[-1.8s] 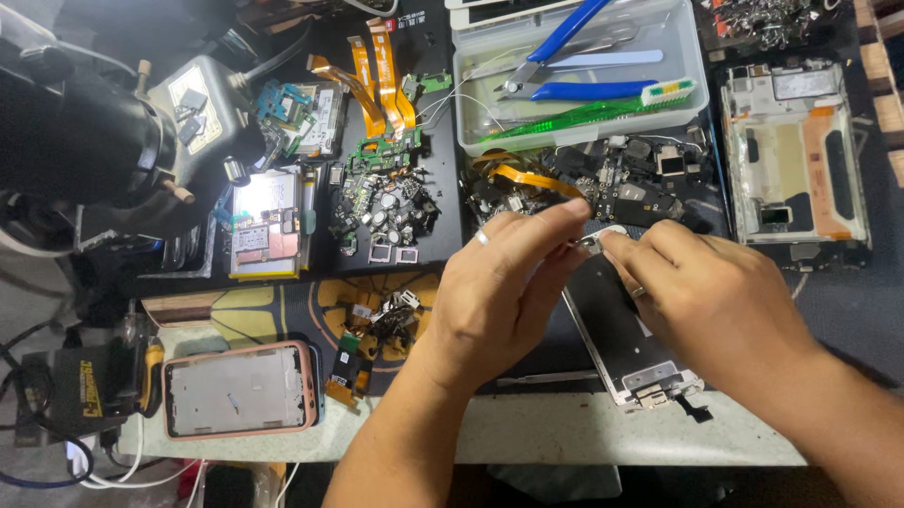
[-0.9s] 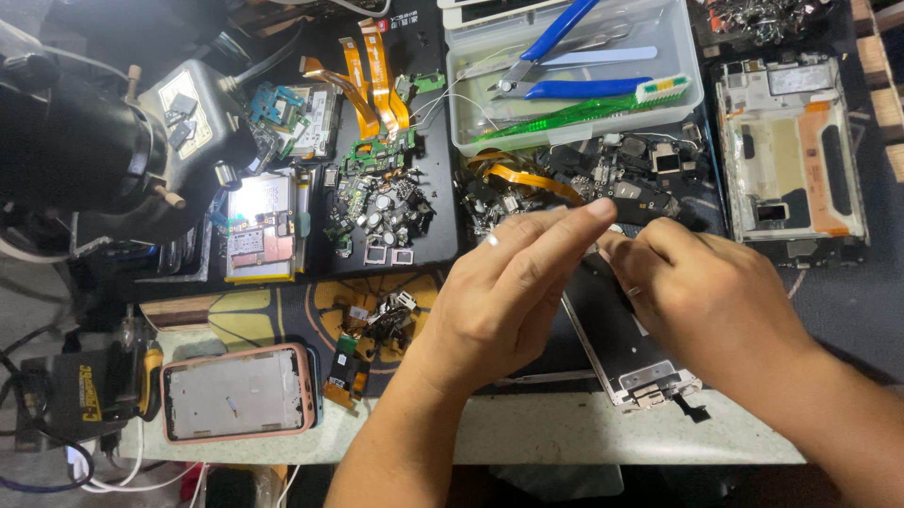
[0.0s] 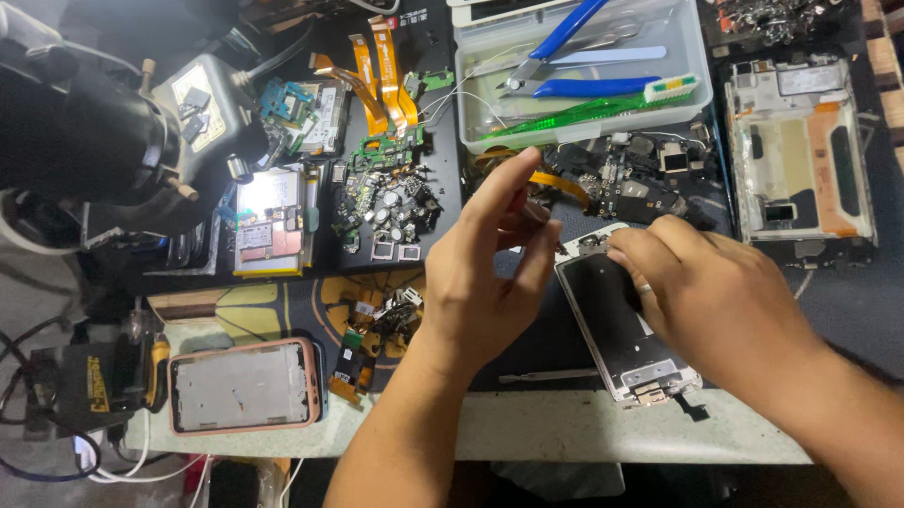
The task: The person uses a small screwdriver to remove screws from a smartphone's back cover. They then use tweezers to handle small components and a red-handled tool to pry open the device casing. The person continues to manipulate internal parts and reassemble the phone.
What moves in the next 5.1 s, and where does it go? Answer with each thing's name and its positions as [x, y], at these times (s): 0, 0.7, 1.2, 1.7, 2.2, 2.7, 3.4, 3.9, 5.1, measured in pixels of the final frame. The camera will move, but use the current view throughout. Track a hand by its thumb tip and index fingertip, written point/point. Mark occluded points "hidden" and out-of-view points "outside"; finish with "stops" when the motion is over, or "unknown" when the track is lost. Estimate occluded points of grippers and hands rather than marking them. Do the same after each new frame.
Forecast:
white smartphone screen assembly: [620, 316] [618, 328] [605, 333] [566, 351] [566, 351] [626, 331] [635, 303] [656, 293] [654, 295]
small red-capped screwdriver: [537, 212] [530, 213] [538, 213] [608, 298] hidden hidden [472, 211] [523, 252] [529, 265]
left hand: [550, 223]/[520, 162] [547, 222]/[513, 153] [550, 225]/[526, 158] [606, 317]/[662, 294] [616, 330]/[648, 330] [554, 267]/[583, 223] [482, 215]/[410, 116] [575, 249]/[585, 242] [575, 246]/[585, 251]
right hand: [627, 273]/[623, 244] [624, 262]/[642, 251] [613, 265]/[624, 241] [598, 192]/[602, 178] [367, 309]/[357, 303] [615, 345]/[656, 296] [623, 368]/[623, 284] [655, 344]/[636, 272] [644, 343]/[630, 271]

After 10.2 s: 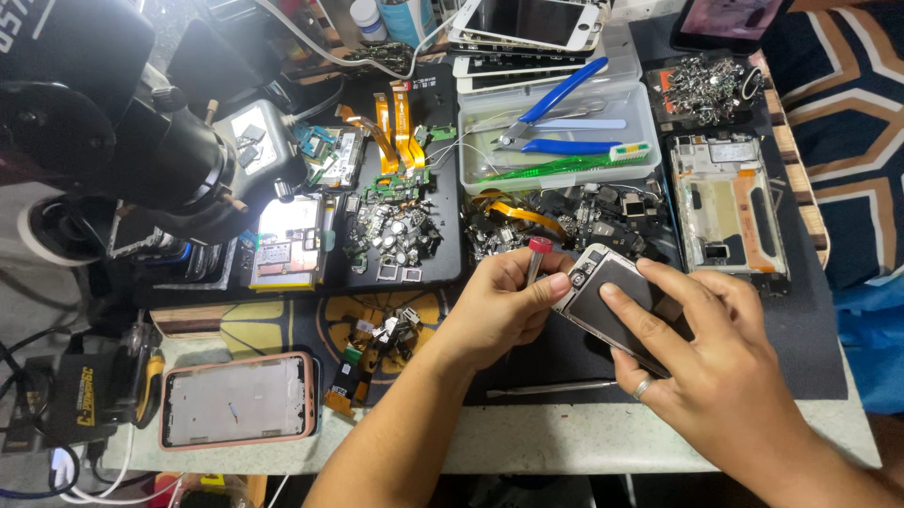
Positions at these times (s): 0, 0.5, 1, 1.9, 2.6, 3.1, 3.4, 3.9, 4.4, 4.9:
white smartphone screen assembly: [630, 312] [630, 311] [658, 322] [666, 315] [686, 292] [646, 319] [614, 327] stops
small red-capped screwdriver: [528, 288] [515, 280] [515, 272] [511, 274] [516, 280] [487, 263] [466, 272] [528, 277] [550, 271] [558, 278]
left hand: [563, 277]/[581, 276] [552, 260]/[571, 263] [564, 268]/[568, 254] [541, 262]/[561, 266] [553, 261]/[565, 263] [461, 226]/[520, 229] [493, 260]/[503, 233] [554, 277]/[535, 236] [558, 272]/[547, 243] [572, 276]/[570, 248]
right hand: [621, 353]/[607, 294] [645, 360]/[634, 285] [700, 298]/[618, 295] [687, 314]/[633, 291] [744, 261]/[644, 263] [635, 364]/[640, 293] [613, 370]/[606, 312] [606, 365]/[604, 313] [612, 371]/[606, 317] [614, 372]/[606, 314]

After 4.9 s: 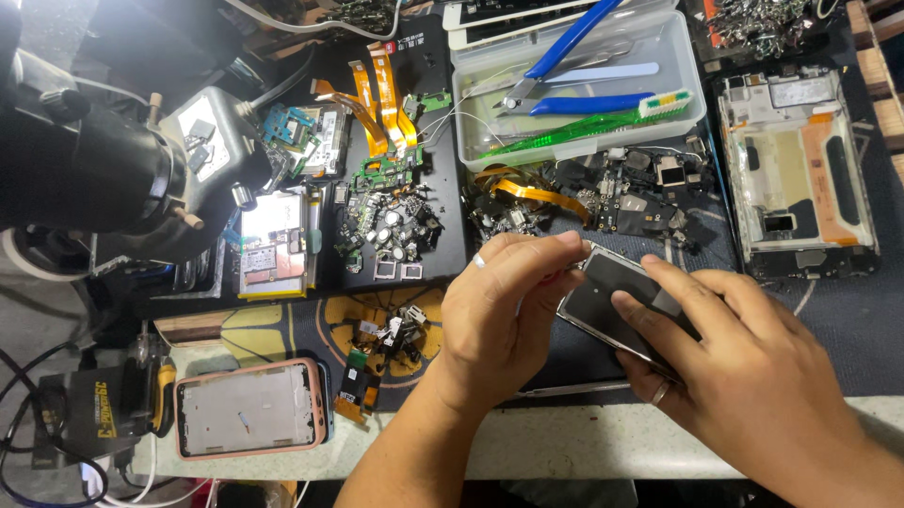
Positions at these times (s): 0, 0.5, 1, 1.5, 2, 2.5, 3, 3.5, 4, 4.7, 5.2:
white smartphone screen assembly: [634, 310] [635, 310] [636, 312] [632, 312] [639, 308] [659, 309] [656, 307] [659, 309] [658, 306] [665, 303] [666, 301]
small red-capped screwdriver: [555, 274] [553, 271] [550, 267] [534, 267] [494, 299] [528, 312] [536, 306] [540, 302] [542, 303] [555, 308] [554, 297]
left hand: [576, 268]/[565, 240] [581, 271]/[572, 242] [576, 270]/[536, 228] [562, 269]/[510, 237] [533, 294]/[445, 272] [566, 311]/[491, 287] [573, 304]/[508, 280] [575, 302]/[506, 277] [569, 301]/[508, 279] [570, 298]/[522, 288] [558, 289]/[524, 276]
right hand: [636, 366]/[625, 300] [631, 369]/[625, 302] [633, 369]/[622, 302] [635, 365]/[622, 301] [644, 356]/[640, 288] [667, 345]/[658, 288] [664, 343]/[655, 288] stops

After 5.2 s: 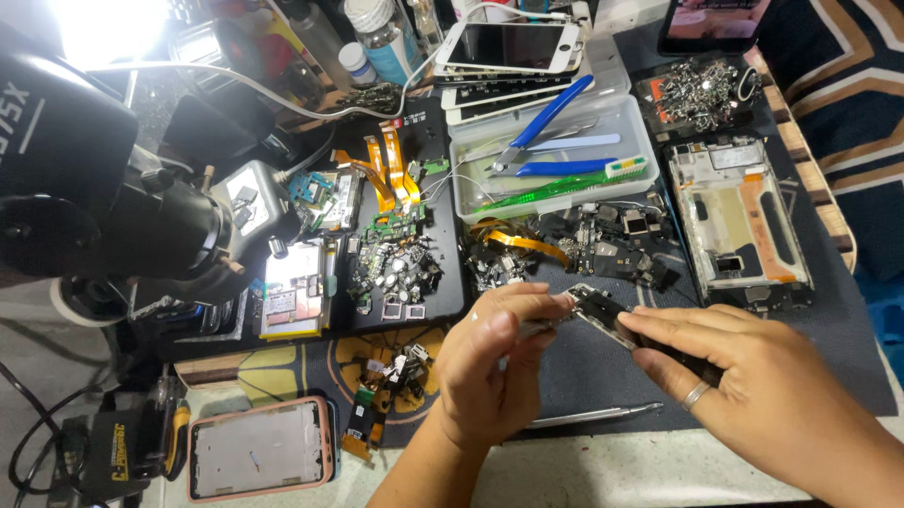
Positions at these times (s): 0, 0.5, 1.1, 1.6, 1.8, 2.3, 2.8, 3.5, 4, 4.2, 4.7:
small red-capped screwdriver: [534, 327] [536, 328] [536, 326] [532, 322] [531, 323] [527, 320] [524, 320] [521, 317] [478, 280] [468, 277] [513, 295]
left hand: [540, 323]/[506, 309] [539, 329]/[511, 304] [542, 332]/[505, 318] [538, 324]/[498, 309] [543, 324]/[499, 305] [546, 317]/[493, 301] [558, 315]/[491, 299] [556, 323]/[482, 299] [505, 286]/[406, 237] [486, 285]/[392, 226] [536, 311]/[445, 234]
right hand: [645, 367]/[629, 321] [645, 363]/[631, 319] [644, 361]/[630, 317] [642, 358]/[631, 316] [646, 357]/[631, 315] [643, 357]/[632, 316] [643, 359]/[633, 315] [641, 358]/[630, 313] [642, 354]/[637, 315] [666, 362]/[659, 328] [655, 356]/[640, 325]

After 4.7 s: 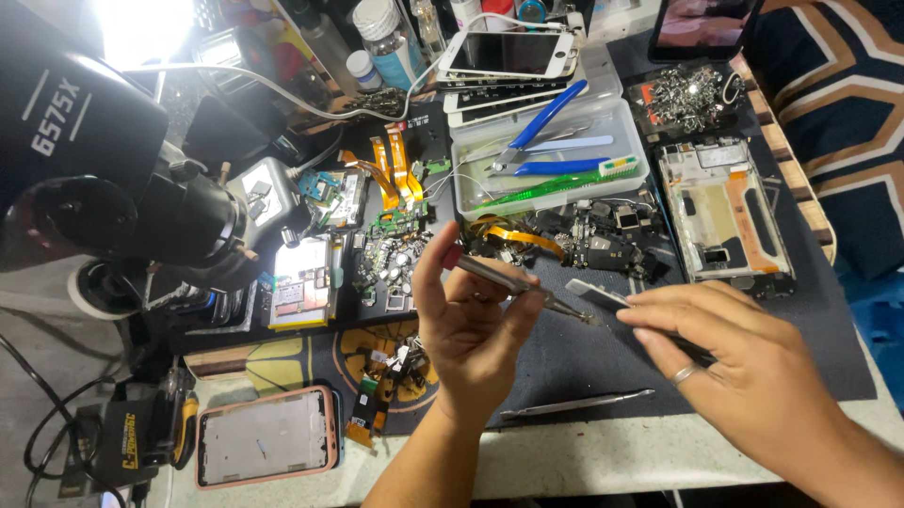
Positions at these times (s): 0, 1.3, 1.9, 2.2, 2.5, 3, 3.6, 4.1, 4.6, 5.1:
white smartphone screen assembly: [643, 322] [632, 316] [618, 320] [622, 323] [623, 322] [621, 322] [622, 321] hidden hidden hidden
small red-capped screwdriver: [513, 284] [474, 287] [548, 262] [579, 273] [583, 275] [580, 273] [576, 262] [591, 268] [587, 267] [581, 266]
left hand: [534, 300]/[449, 227] [490, 299]/[388, 257] [567, 265]/[526, 211] [586, 290]/[585, 249] [586, 289]/[574, 254] [587, 289]/[587, 251] [590, 278]/[575, 239] [595, 296]/[614, 260] [598, 292]/[614, 258] [613, 291]/[600, 252]
right hand: [645, 343]/[631, 314] [647, 338]/[647, 307] [621, 330]/[609, 308] [618, 323]/[611, 301] [618, 320]/[609, 297] [617, 323]/[611, 297] [615, 321]/[613, 302] [622, 323]/[610, 299] [626, 319]/[617, 300] [627, 322]/[618, 300]

